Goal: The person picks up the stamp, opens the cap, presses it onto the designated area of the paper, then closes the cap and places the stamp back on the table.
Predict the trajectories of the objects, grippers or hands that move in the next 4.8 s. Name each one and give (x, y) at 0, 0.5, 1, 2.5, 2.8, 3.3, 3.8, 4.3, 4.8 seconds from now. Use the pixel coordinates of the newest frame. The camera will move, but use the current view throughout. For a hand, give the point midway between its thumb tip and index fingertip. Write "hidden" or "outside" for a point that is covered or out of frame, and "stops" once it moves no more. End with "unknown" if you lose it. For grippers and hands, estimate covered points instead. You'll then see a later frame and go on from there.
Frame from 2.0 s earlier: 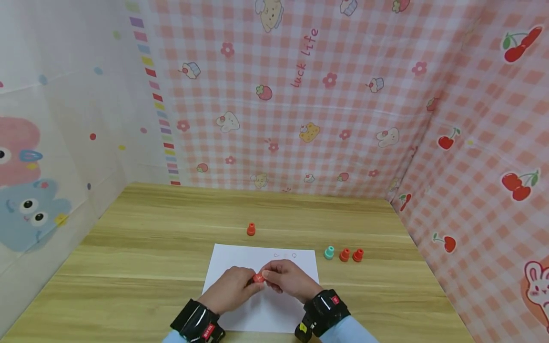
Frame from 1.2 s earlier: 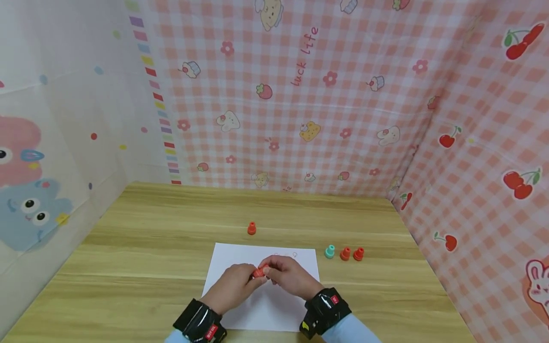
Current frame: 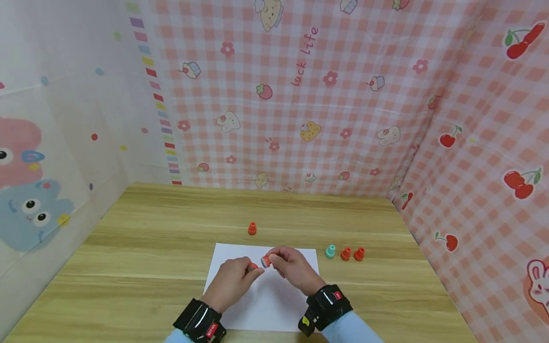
red stamp: (267, 260) (292, 245) (301, 247) (301, 253) (301, 253) (301, 253) (301, 252) (302, 252) (305, 246)
right hand: (266, 254) (290, 239) (299, 240) (299, 249) (298, 249) (297, 250) (297, 249) (297, 250) (300, 245)

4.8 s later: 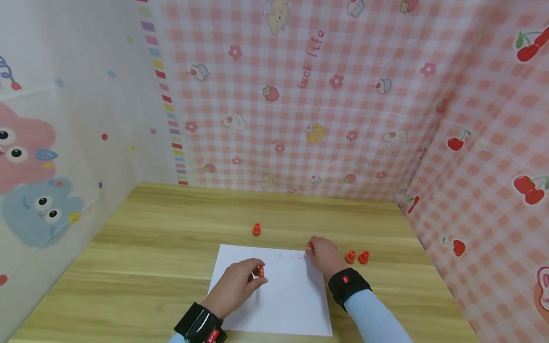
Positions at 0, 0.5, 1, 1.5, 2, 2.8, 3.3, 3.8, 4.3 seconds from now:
red stamp: (310, 248) (311, 244) (293, 260) (276, 267) (272, 269) (270, 269) (281, 264) (318, 249) (366, 233)
red stamp cap: (262, 272) (263, 271) (263, 270) (264, 269) (267, 270) (266, 270) (278, 266) (313, 254) hidden
left hand: (266, 271) (267, 269) (268, 273) (270, 269) (273, 271) (272, 268) (269, 270) (255, 285) (248, 288)
right hand: (304, 247) (305, 241) (289, 254) (273, 262) (270, 265) (268, 263) (280, 258) (310, 247) (357, 231)

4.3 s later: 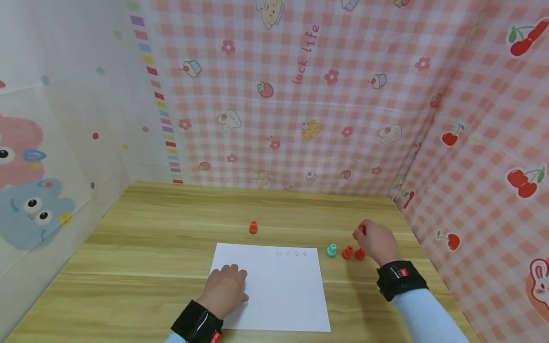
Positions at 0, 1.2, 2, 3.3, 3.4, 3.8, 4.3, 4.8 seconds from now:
red stamp: (362, 230) (377, 252) hidden (377, 255) stops
right hand: (353, 228) (372, 250) (372, 240) (301, 219) (295, 220) (278, 221) (263, 221) (254, 221)

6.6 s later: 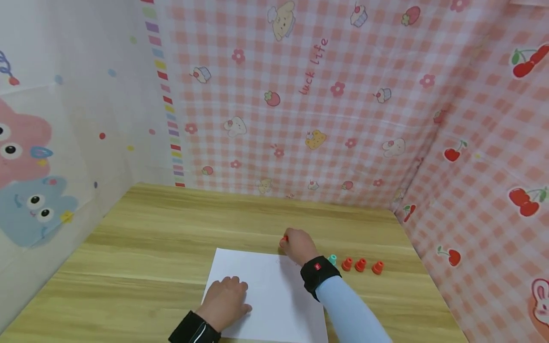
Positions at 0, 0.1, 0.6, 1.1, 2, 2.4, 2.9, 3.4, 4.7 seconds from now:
red stamp: (286, 238) (288, 241) (290, 253) (279, 271) (263, 282) (267, 281) (283, 272) (309, 257) (311, 261)
red stamp cap: hidden hidden (285, 256) (274, 274) (260, 283) (259, 283) (258, 285) stops
left hand: (246, 297) (247, 297) (250, 294) (257, 287) (261, 285) (262, 287) (262, 290) stops
right hand: (281, 239) (283, 241) (287, 250) (278, 266) (262, 276) (267, 274) (281, 266) (304, 253) (308, 257)

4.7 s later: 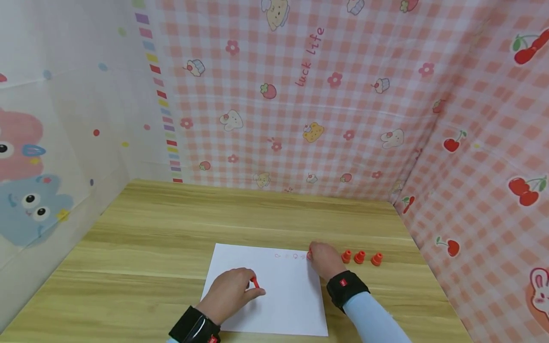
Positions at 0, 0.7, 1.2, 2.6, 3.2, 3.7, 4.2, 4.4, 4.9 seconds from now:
red stamp: (310, 254) (309, 255) (309, 254) (316, 244) (312, 244) (293, 262) (272, 278) stops
right hand: (307, 251) (307, 252) (307, 251) (310, 241) (307, 241) (289, 259) (268, 272) stops

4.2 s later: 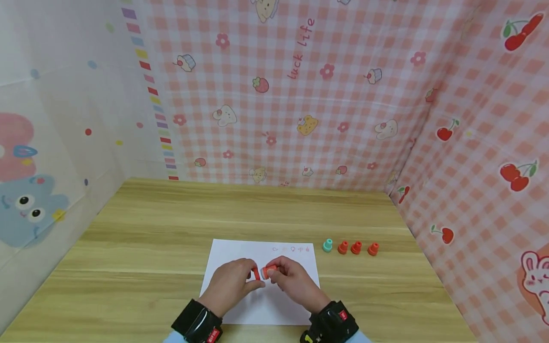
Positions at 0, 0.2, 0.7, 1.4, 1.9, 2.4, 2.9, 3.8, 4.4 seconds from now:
red stamp: (269, 272) (267, 272) (264, 271) (264, 267) (275, 265) (321, 241) (367, 226) hidden hidden
red stamp cap: (256, 273) (257, 274) (259, 273) (260, 269) (270, 267) (316, 244) hidden hidden hidden
left hand: (259, 277) (261, 278) (263, 277) (263, 272) (260, 271) (252, 275) (242, 283) stops
right hand: (265, 265) (264, 266) (262, 266) (261, 261) (272, 258) (315, 236) (357, 224) (389, 245) (387, 249)

